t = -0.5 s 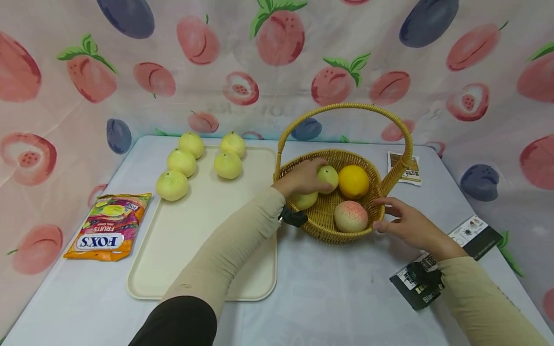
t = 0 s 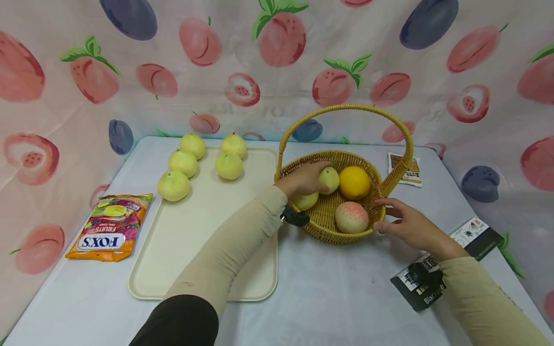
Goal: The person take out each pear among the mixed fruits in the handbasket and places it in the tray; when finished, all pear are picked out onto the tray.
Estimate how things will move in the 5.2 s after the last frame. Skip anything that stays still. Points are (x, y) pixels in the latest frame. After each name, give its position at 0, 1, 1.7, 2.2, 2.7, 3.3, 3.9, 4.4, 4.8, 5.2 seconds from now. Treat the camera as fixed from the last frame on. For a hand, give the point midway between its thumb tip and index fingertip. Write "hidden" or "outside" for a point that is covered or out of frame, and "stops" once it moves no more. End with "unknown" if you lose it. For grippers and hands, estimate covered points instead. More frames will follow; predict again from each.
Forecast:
pale green pear: (328, 180) (327, 179) (329, 180) (329, 180) (330, 181) (331, 177) (328, 177) (320, 175) (307, 182) (282, 191)
left hand: (332, 175) (331, 173) (333, 175) (334, 174) (336, 175) (339, 172) (334, 170) (326, 168) (314, 175) (286, 184)

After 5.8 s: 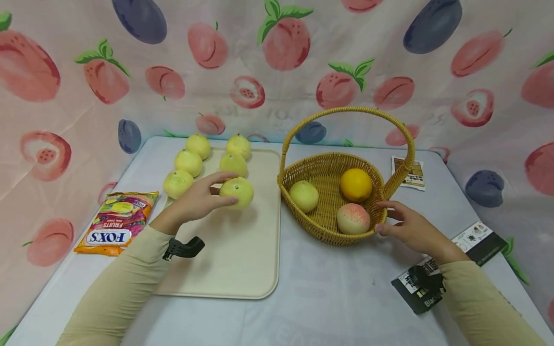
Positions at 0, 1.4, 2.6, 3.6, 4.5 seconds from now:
pale green pear: (236, 193) (227, 189) stops
left hand: (241, 187) (227, 183) (228, 171) (311, 191) (327, 184)

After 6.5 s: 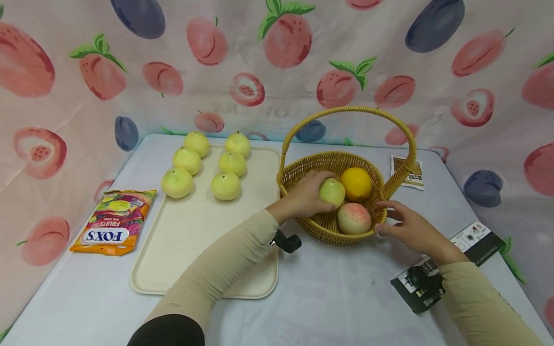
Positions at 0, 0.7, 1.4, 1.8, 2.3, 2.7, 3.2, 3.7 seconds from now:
pale green pear: (332, 193) (325, 187) (257, 189) (217, 186) (192, 184) (192, 191) (197, 200) (196, 201)
left hand: (336, 191) (328, 185) (259, 187) (219, 182) (194, 180) (194, 186) (198, 194) (196, 195)

